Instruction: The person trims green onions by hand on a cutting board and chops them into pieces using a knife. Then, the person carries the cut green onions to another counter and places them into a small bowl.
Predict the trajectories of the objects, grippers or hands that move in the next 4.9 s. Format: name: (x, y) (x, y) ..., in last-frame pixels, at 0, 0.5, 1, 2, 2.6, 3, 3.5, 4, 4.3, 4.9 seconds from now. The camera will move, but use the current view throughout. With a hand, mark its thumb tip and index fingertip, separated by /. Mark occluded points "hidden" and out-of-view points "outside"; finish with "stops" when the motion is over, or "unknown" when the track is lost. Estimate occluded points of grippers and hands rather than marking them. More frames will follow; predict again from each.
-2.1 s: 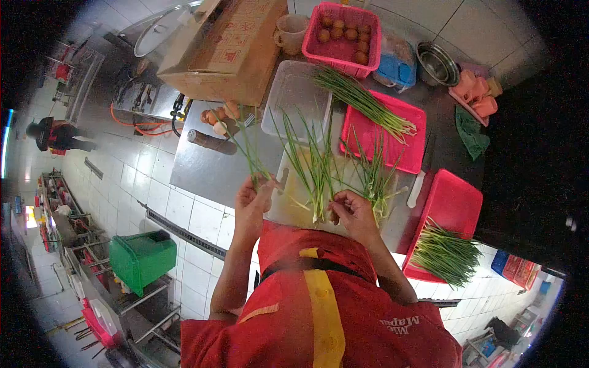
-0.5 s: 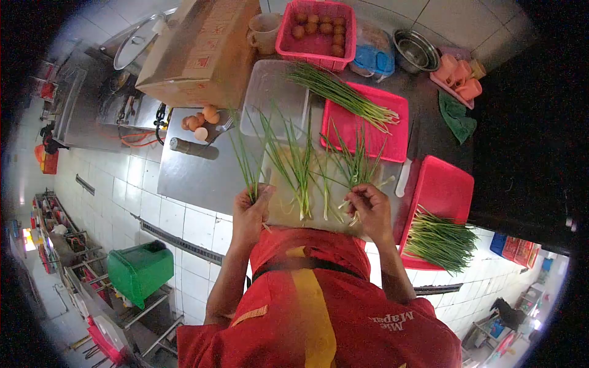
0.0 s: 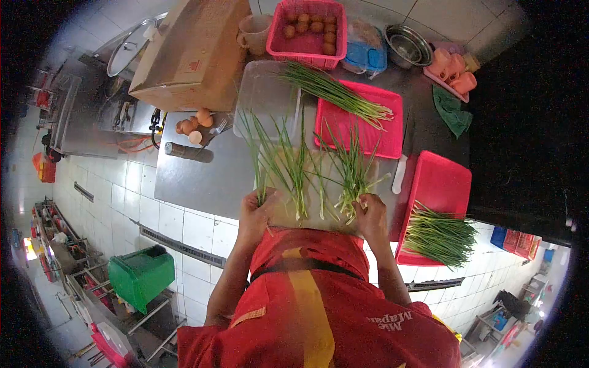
small bunch of green onions: (260, 178) (266, 180) (272, 179) (241, 170) (227, 175) (288, 174) (274, 177) (276, 173) (245, 176) (245, 167)
left hand: (279, 192)/(279, 196) (285, 195)/(284, 199) (287, 193)/(289, 197) (252, 183)/(257, 190) (246, 183)/(249, 192) (300, 199)/(303, 201) (289, 193)/(296, 197) (288, 197)/(290, 196) (272, 189)/(275, 188) (257, 182)/(261, 180)
right hand: (359, 199)/(363, 196) (318, 186)/(324, 185) (353, 185)/(358, 187) (317, 197)/(324, 196) (313, 205)/(316, 207) (310, 220)/(312, 224) (298, 212)/(297, 214) (302, 202)/(301, 205) (307, 202)/(306, 206) (352, 192)/(362, 193)

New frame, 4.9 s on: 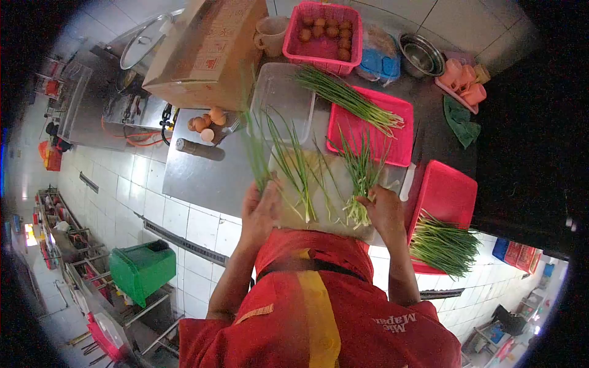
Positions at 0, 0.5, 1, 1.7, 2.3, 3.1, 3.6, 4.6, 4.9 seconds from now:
small bunch of green onions: (260, 167) (271, 178) (266, 177) (247, 173) (269, 174) (254, 175) (260, 173) (265, 171) (286, 170)
left hand: (271, 183)/(274, 181) (293, 198)/(297, 194) (285, 193)/(290, 192) (264, 187)/(267, 185) (283, 190)/(286, 191) (270, 188)/(273, 190) (279, 189)/(284, 194) (278, 188)/(281, 188) (299, 195)/(301, 193)
right hand: (362, 198)/(372, 199) (304, 209)/(304, 207) (312, 200)/(310, 202) (318, 219)/(318, 220) (332, 201)/(331, 196) (354, 199)/(352, 194) (297, 212)/(295, 214) (316, 195)/(316, 194) (306, 205)/(309, 201)

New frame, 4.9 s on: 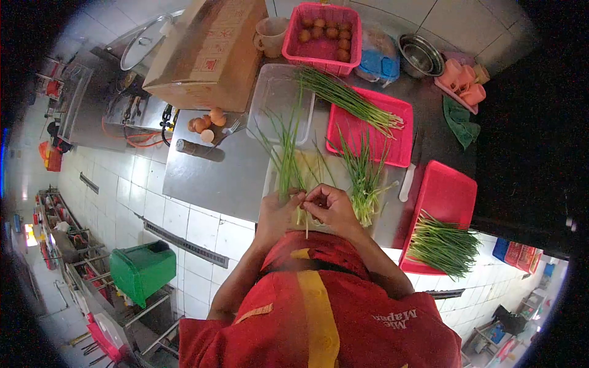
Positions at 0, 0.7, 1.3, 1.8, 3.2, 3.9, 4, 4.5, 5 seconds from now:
small bunch of green onions: (285, 171) (243, 170) (226, 168) (276, 171) (260, 176) (248, 171) (245, 169) (233, 170) (201, 170)
left hand: (299, 195)/(301, 193) (268, 184)/(271, 186) (241, 181)/(244, 181) (286, 194)/(291, 195) (279, 194)/(277, 181) (261, 184)/(274, 176) (262, 183)/(276, 178) (259, 179)/(270, 187) (220, 177)/(228, 188)
right hand: (306, 205)/(309, 202) (299, 221)/(298, 213) (300, 204)/(305, 200) (300, 207)/(297, 207) (295, 204)/(293, 204) (290, 214)/(289, 215) (289, 215)/(289, 216) (290, 220)/(293, 215) (306, 210)/(315, 209)

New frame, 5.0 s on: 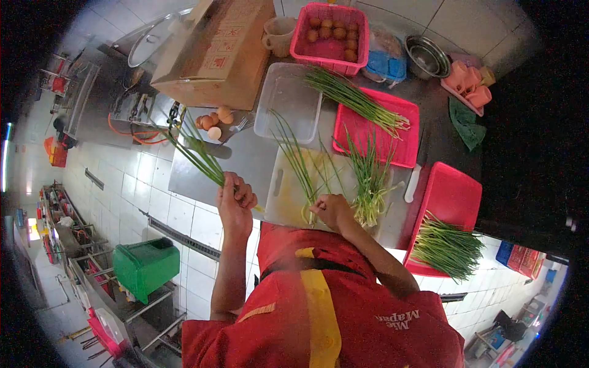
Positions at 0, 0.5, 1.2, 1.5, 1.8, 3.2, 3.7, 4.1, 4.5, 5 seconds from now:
small bunch of green onions: (208, 166) (274, 172) (281, 170) (271, 171) (250, 168) (209, 170) (251, 170) (287, 169) (289, 166) (279, 169)
left hand: (227, 173)/(235, 185) (289, 191)/(291, 193) (299, 197)/(301, 199) (296, 192)/(296, 194) (277, 182)/(275, 188) (237, 177)/(230, 166) (274, 186)/(277, 189) (303, 194)/(301, 194) (302, 195)/(301, 195) (296, 194)/(296, 194)
right hand: (312, 208)/(321, 207) (307, 207)/(308, 207) (306, 203)/(306, 206) (313, 196)/(310, 199) (334, 194)/(332, 196) (317, 205)/(324, 203) (316, 206)/(316, 204) (314, 214)/(313, 210) (314, 192)/(318, 183) (345, 184)/(345, 180)

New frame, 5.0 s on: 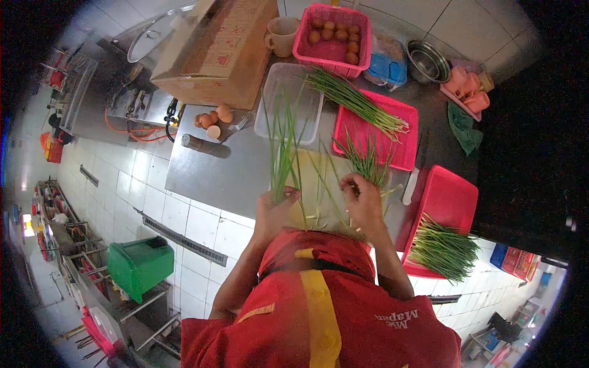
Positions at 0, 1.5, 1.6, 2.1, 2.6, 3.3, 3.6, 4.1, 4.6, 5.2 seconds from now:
small bunch of green onions: (280, 169) (226, 161) (234, 158) (268, 168) (278, 171) (242, 167) (202, 161) (223, 157) (229, 157) (236, 157)
left hand: (296, 195)/(296, 195) (251, 172)/(252, 171) (259, 174)/(260, 174) (295, 192)/(296, 188) (302, 200)/(302, 195) (271, 181)/(272, 181) (228, 168)/(234, 168) (245, 175)/(252, 179) (249, 172)/(257, 183) (258, 177)/(261, 186)
right hand: (345, 186)/(345, 182) (354, 210)/(355, 206) (362, 210)/(365, 204) (310, 207)/(308, 204) (313, 210)/(311, 209) (342, 208)/(341, 212) (373, 202)/(374, 198) (330, 204)/(332, 201) (343, 194)/(345, 195) (337, 189)/(343, 189)

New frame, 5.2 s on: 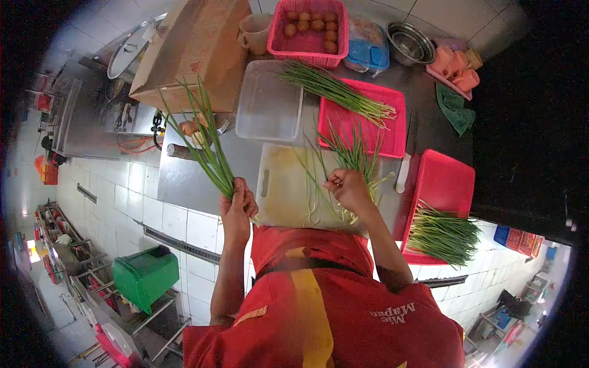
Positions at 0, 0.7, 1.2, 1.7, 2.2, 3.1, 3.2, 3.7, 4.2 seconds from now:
small bunch of green onions: (215, 165) (218, 165) (222, 164) (243, 171) (260, 170) (265, 166) stops
left hand: (239, 182)/(244, 191) (241, 181)/(247, 190) (246, 181)/(250, 190) (265, 181)/(284, 193) (278, 185)/(269, 183) (284, 186)/(269, 181) (283, 185)/(268, 180) (283, 185)/(271, 181) (283, 185)/(273, 181)
right hand: (324, 184)/(331, 183) (328, 191)/(335, 189) (340, 188)/(348, 188) (282, 214)/(282, 205) (366, 115)/(371, 112) (337, 141)/(356, 124) (350, 136)/(364, 120) (363, 123)/(383, 94) (356, 120)/(368, 91)

